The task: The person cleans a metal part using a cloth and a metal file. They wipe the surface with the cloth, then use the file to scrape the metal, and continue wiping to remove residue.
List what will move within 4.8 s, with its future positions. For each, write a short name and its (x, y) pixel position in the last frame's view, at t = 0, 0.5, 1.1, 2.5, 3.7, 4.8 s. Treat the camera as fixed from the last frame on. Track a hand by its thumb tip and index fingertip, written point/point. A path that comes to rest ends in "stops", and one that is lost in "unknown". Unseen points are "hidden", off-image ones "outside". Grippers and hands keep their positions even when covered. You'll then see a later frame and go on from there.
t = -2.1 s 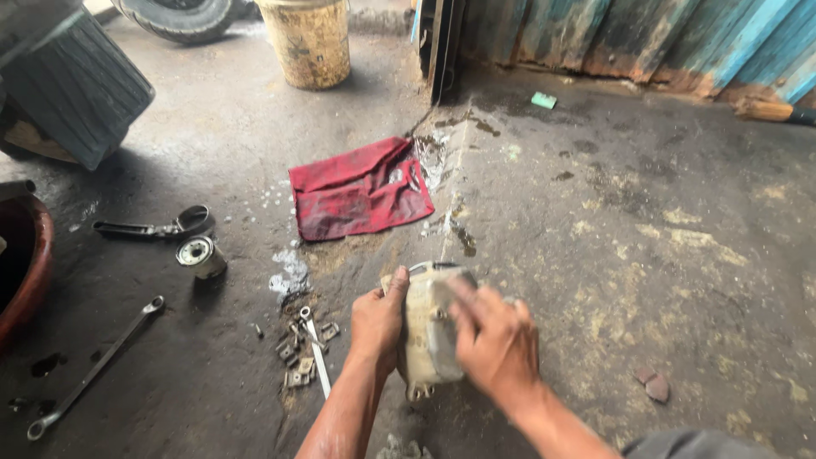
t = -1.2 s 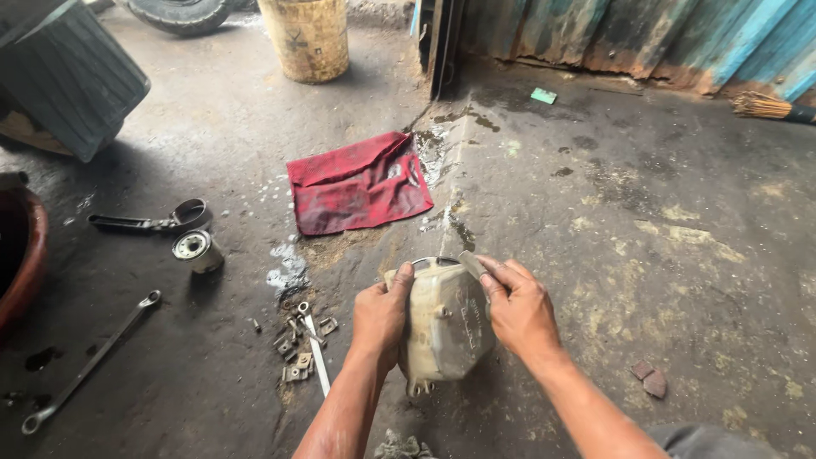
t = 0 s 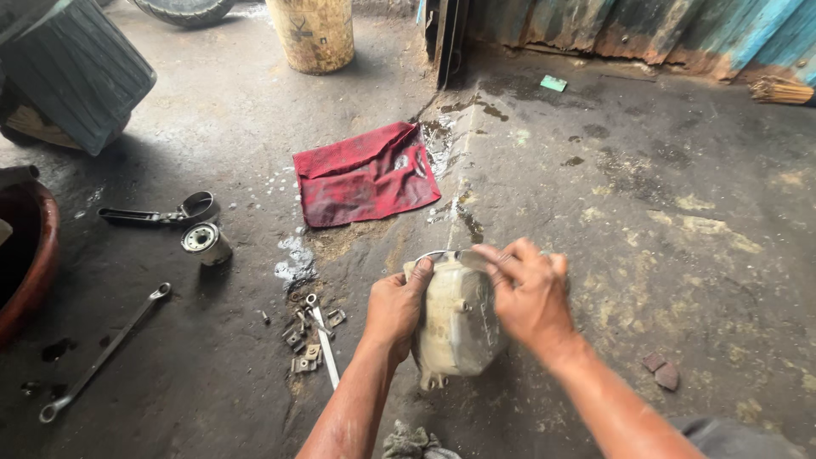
flat metal file blade: (474, 261) (477, 277) (475, 271) (519, 344) hidden (492, 401)
dirty grey-white cloth: (416, 442) (416, 442) (416, 442) hidden (551, 328) (585, 386)
rounded brown sandpaper scrap: (667, 376) (667, 376) (667, 376) (667, 376) (667, 376) (545, 262)
left hand: (427, 261)/(438, 277) (404, 263)/(420, 275) (399, 258)/(416, 274) (403, 259)/(412, 278) (425, 266)/(436, 279) (408, 262)/(418, 283)
right hand: (483, 275)/(464, 263) (484, 296)/(465, 274) (478, 288)/(470, 263) (499, 240)/(496, 247) (508, 282)/(518, 293) (536, 274)/(543, 251)

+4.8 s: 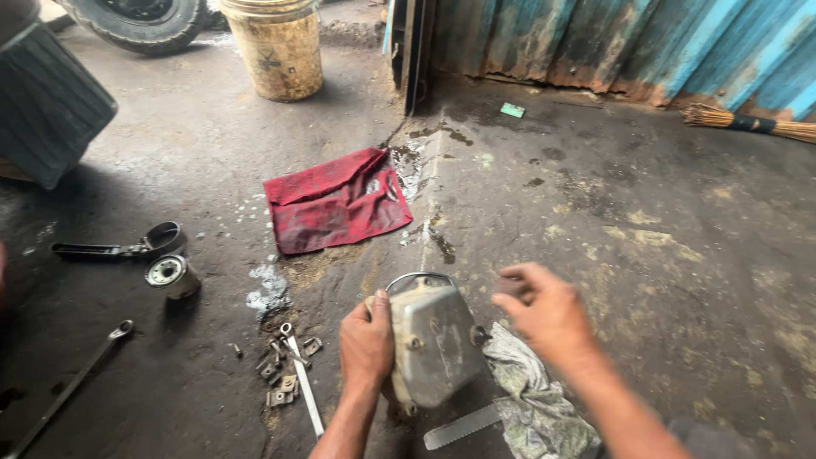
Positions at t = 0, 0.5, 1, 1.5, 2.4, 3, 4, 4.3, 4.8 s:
rounded brown sandpaper scrap: (510, 286) (497, 297) (482, 312) hidden hidden hidden hidden (430, 312) (428, 314)
right hand: (503, 297)/(508, 274) (464, 329)/(455, 296) (469, 324)/(464, 294) (479, 307)/(462, 297) (473, 324)/(451, 308) (474, 311)/(456, 297) (461, 330)/(457, 295) (452, 335)/(441, 304) (450, 353)/(440, 316)

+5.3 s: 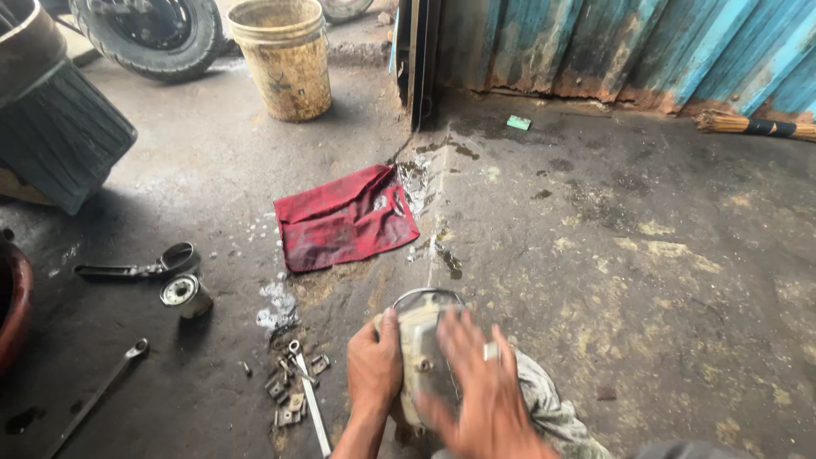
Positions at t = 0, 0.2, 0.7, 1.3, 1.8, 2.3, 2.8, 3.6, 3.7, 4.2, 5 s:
rounded brown sandpaper scrap: (431, 335) (431, 336) (430, 340) (445, 338) (448, 331) hidden hidden hidden hidden hidden hidden
right hand: (416, 393)/(449, 318) (407, 407)/(437, 330) (397, 429)/(431, 338) (444, 361)/(445, 330) (452, 337)/(447, 325) (459, 333)/(443, 319) (459, 343)/(437, 328) (460, 335)/(444, 323) (453, 343)/(436, 331) (452, 352)/(435, 327) (465, 351)/(443, 330)

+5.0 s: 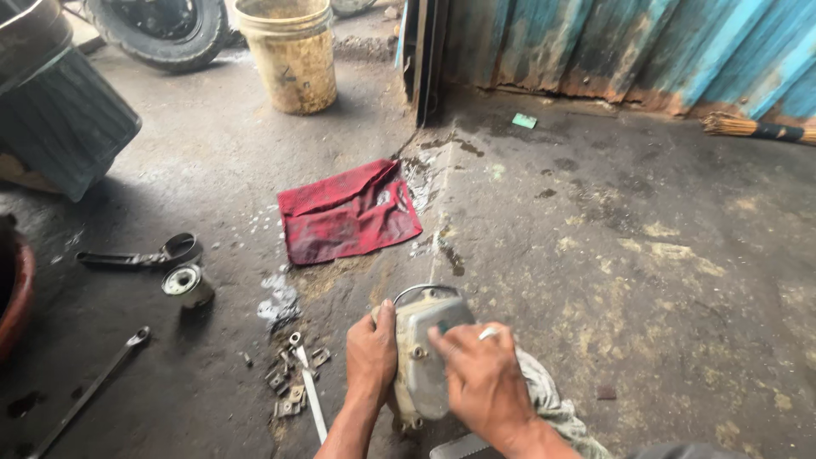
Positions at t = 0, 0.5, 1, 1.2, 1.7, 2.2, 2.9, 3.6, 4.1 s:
grey metal cover with wire loop: (427, 357) (431, 346) (432, 339) (437, 338) (439, 337) (436, 334) (431, 331) (437, 338) (430, 323)
left hand: (388, 302)/(399, 323) (398, 294)/(405, 314) (405, 298)/(399, 315) (415, 309)/(395, 330) (425, 314)/(398, 330) (421, 308)/(399, 328) (415, 305)/(399, 314) (432, 329)/(413, 329) (414, 308)/(399, 306)
right hand: (466, 346)/(445, 325) (476, 320)/(466, 298) (479, 324)/(463, 305) (486, 323)/(467, 308) (483, 320)/(461, 307) (483, 321)/(454, 306) (474, 338)/(452, 299) (458, 348)/(449, 301) (442, 351)/(452, 294)

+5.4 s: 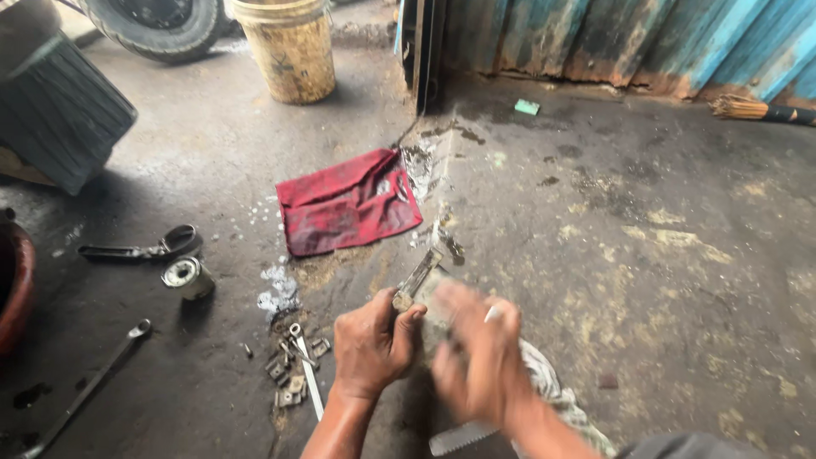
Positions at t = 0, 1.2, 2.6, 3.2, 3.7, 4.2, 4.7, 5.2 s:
grey metal cover with wire loop: (428, 312) (427, 308) (444, 319) (420, 316) (443, 322) (451, 341) (443, 344) (460, 371)
dirty grey-white cloth: (551, 389) (551, 389) (487, 291) (464, 306) (469, 302) (495, 299) (521, 316) (484, 317)
left hand: (421, 307)/(400, 295) (413, 297)/(396, 289) (465, 316)/(434, 325) (433, 298)/(414, 287) (433, 298)/(417, 296) (415, 303)/(421, 319) (380, 290)/(405, 293) (483, 350)/(445, 339)
right hand: (436, 365)/(443, 302) (428, 373)/(445, 300) (478, 318)/(485, 284) (485, 339)/(506, 290) (489, 294)/(478, 277) (506, 286)/(496, 288) (507, 281)/(486, 288) (470, 282)/(473, 269)

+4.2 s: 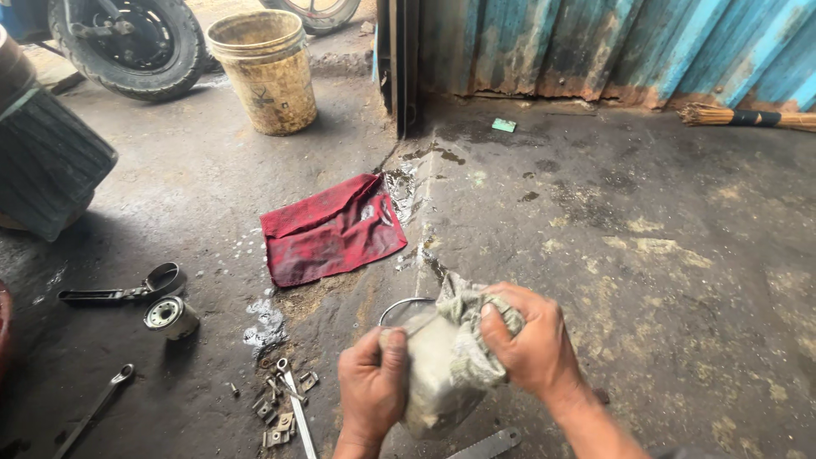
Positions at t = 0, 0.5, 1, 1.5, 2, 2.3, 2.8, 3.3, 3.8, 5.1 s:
grey metal cover with wire loop: (437, 370) (430, 374) (447, 401) (421, 369) (412, 346) (427, 355) (440, 355) (441, 361) stops
flat metal file blade: (485, 448) (485, 448) (485, 448) (485, 448) (485, 448) (455, 415) (478, 315) (464, 322) (468, 321) (439, 345)
dirty grey-white cloth: (478, 325) (503, 341) (465, 345) (437, 362) (574, 391) stops
left hand: (399, 333)/(407, 349) (364, 322)/(390, 323) (468, 379)/(431, 369) (447, 358)/(422, 353) (383, 331)/(375, 332) (404, 346)/(392, 353) (414, 350)/(401, 357) (430, 352)/(408, 364) (426, 353)/(408, 364) (432, 348)/(417, 361)
right hand: (488, 311)/(480, 313) (487, 307)/(469, 313) (451, 310)/(455, 296) (451, 336)/(463, 299) outside/(473, 423) (462, 448)/(448, 428) (493, 313)/(490, 295) (477, 323)/(477, 310) (477, 322)/(477, 307) (460, 329)/(459, 314)

